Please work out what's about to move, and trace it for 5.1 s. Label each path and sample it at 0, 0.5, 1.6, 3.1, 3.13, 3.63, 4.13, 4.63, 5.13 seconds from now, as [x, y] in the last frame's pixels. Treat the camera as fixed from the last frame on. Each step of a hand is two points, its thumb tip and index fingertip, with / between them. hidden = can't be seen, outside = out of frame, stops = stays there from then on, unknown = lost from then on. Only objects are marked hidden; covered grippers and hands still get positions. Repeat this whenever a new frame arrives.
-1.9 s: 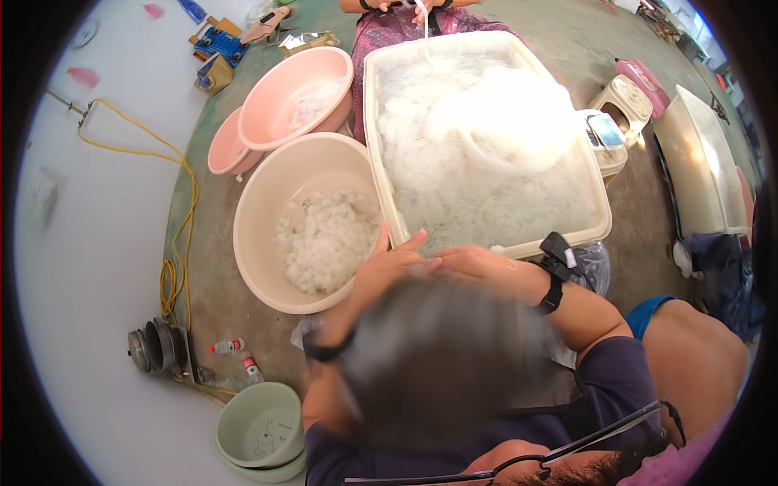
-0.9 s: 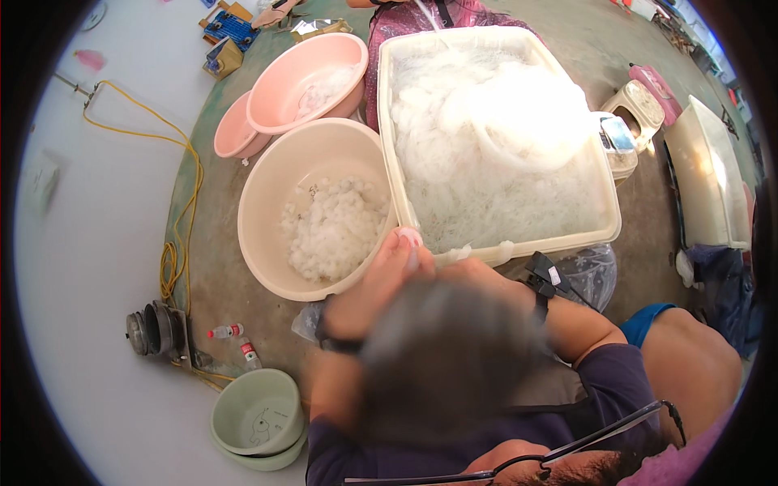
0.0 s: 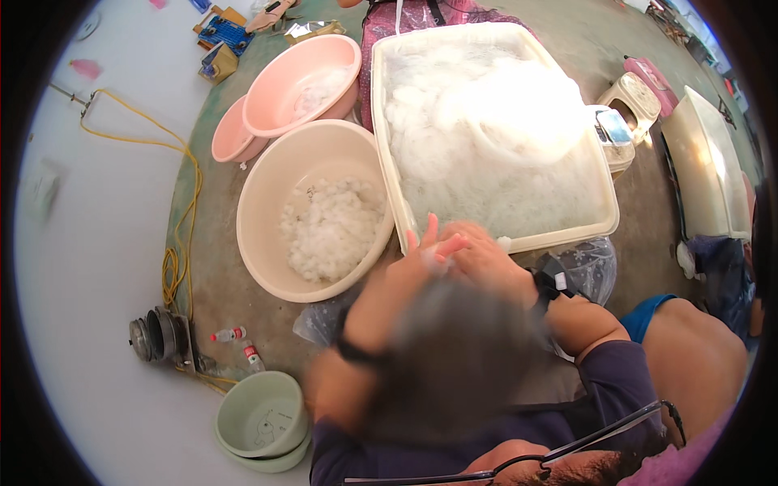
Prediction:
white translucent noodle bundle: hidden hidden [460, 257] [413, 264] [412, 263] [286, 283] [422, 184] [431, 241] [427, 244]
left hand: [446, 260]/[455, 246] [438, 269]/[440, 261] [419, 272]/[433, 265] [405, 278]/[406, 280] [404, 275]/[405, 279] [87, 356]/[92, 358] [255, 306]/[252, 304] [380, 240]/[436, 226] [418, 238]/[435, 237]
right hand: [449, 263]/[439, 254] [456, 266]/[461, 269] [444, 338]/[435, 330] [457, 310]/[456, 305] [453, 304]/[452, 299] [450, 260]/[453, 227] [521, 10]/outside [461, 273]/[460, 275] [447, 272]/[447, 256]

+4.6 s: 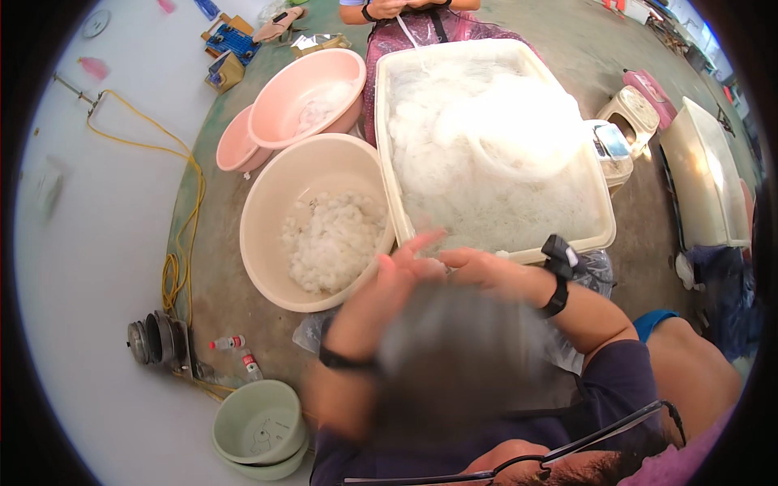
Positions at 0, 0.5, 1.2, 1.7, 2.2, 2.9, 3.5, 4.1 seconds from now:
left hand: [380, 252]/[435, 240] [418, 251]/[434, 250] [431, 274]/[434, 268] [411, 252]/[417, 243] [357, 258]/[352, 244] [452, 290]/[461, 282] [435, 273]/[464, 260] [455, 290]/[456, 257]
right hand: [459, 285]/[458, 287] [445, 284]/[445, 269] [445, 279]/[455, 279] [449, 292]/[442, 285] [409, 250]/[413, 254] [479, 326]/[475, 306] [476, 302]/[476, 295] [472, 309]/[476, 300]

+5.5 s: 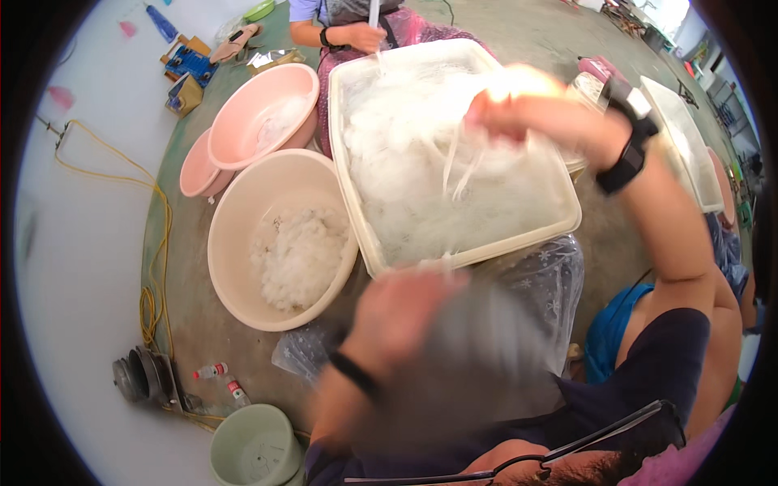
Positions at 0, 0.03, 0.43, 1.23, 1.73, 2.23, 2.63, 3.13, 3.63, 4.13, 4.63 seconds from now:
white translucent noodle bundle: [452, 170] [448, 183] [416, 270] [466, 209] [482, 157] [433, 244] [391, 257] [412, 265] [368, 270] [422, 269] [429, 269]
left hand: [406, 291]/[430, 277] [406, 291]/[433, 273] [387, 287]/[426, 253] [383, 233]/[401, 203] [407, 300]/[412, 287] [449, 269]/[456, 248] [399, 254]/[403, 237] [414, 287]/[419, 276] [385, 272]/[401, 258] [415, 283]/[419, 282] [400, 260]/[405, 256]
right hand: [472, 101]/[475, 108] [457, 147]/[461, 152] [433, 282]/[432, 282] [550, 16]/[544, 25] [482, 90]/[463, 53] [428, 222]/[406, 210] [433, 293]/[436, 292] [425, 286]/[424, 282] [393, 291]/[388, 288] [430, 292]/[447, 287] [441, 281]/[442, 281]

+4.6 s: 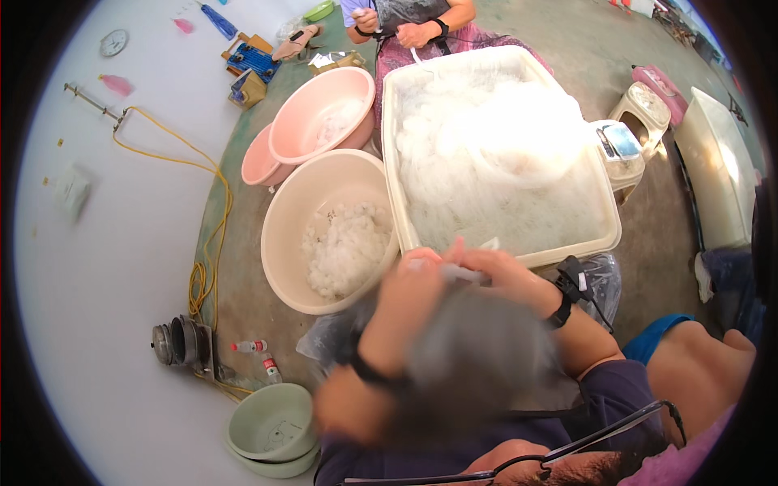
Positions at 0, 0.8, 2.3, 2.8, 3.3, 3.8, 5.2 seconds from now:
white translucent noodle bundle: [456, 271] hidden [419, 255] hidden hidden hidden hidden
white translucent noodle bundle: hidden hidden hidden hidden [428, 280] [430, 285] [368, 159]
left hand: [429, 259]/[434, 256] [451, 278]/[457, 258] [407, 250]/[416, 245] [399, 264]/[413, 256] [421, 293]/[421, 286] [430, 303]/[435, 300] [200, 321]/[191, 294]
right hand: [465, 283]/[468, 284] [433, 242]/[441, 279] [448, 291]/[449, 288] [446, 242]/[450, 252] [444, 317]/[427, 300] [450, 331]/[433, 317] outside

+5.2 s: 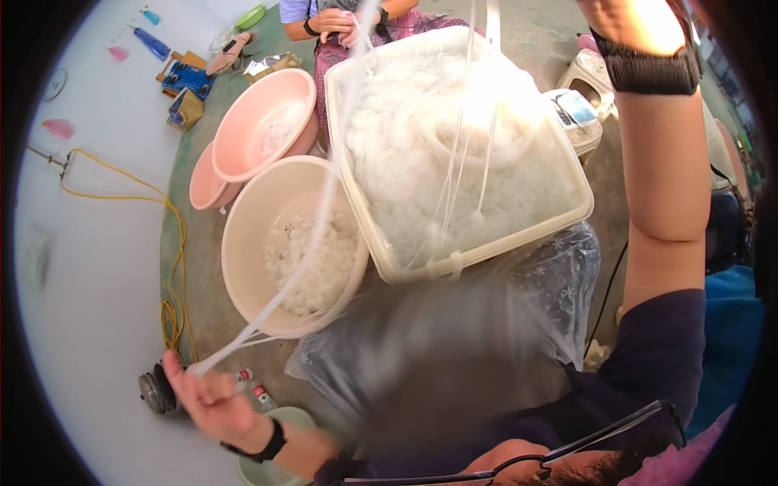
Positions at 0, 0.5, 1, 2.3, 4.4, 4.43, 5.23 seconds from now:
white translucent noodle bundle: [334, 170] [392, 260] [395, 262] [400, 273] hidden hidden hidden
white translucent noodle bundle: hidden hidden hidden hidden [321, 256] [317, 239] [407, 274]
left hand: [184, 379]/[167, 351] [328, 255]/[394, 233] [386, 255]/[398, 249] [370, 272]/[372, 262] [147, 384]/[158, 391] [165, 373]/[175, 379] [405, 280]/[412, 282]
right hand: outside [438, 281]/[439, 286] [428, 286]/[425, 277] [437, 271]/[433, 274] [430, 215]/[414, 147] [436, 200]/[419, 124] [438, 294]/[444, 303]

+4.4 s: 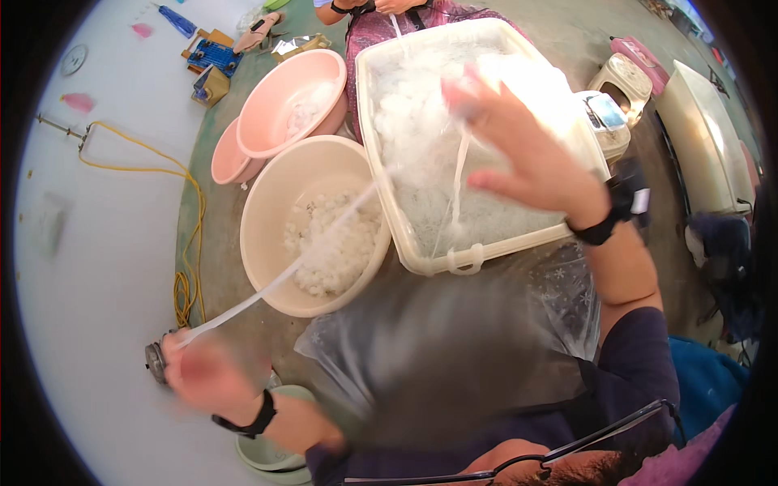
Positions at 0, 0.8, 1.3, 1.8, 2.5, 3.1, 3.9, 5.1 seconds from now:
white translucent noodle bundle: [343, 219] [428, 262] [404, 269] [428, 270] [394, 265] hidden hidden hidden
white translucent noodle bundle: hidden hidden hidden hidden hidden [423, 271] [354, 277] [438, 262]
left hand: [173, 345]/[182, 352] [426, 268]/[432, 270] [414, 269]/[426, 262] [421, 280]/[424, 277] [381, 259]/[391, 257] [412, 284]/[422, 285] [299, 310]/[299, 308] [422, 275]/[433, 282]
right hand: [465, 189]/[453, 111] [459, 285]/[464, 294] [436, 286]/[432, 286] [452, 283]/[447, 294] [437, 291]/[436, 290] [448, 320]/[441, 310] [411, 303]/[403, 267] [458, 280]/[461, 292]

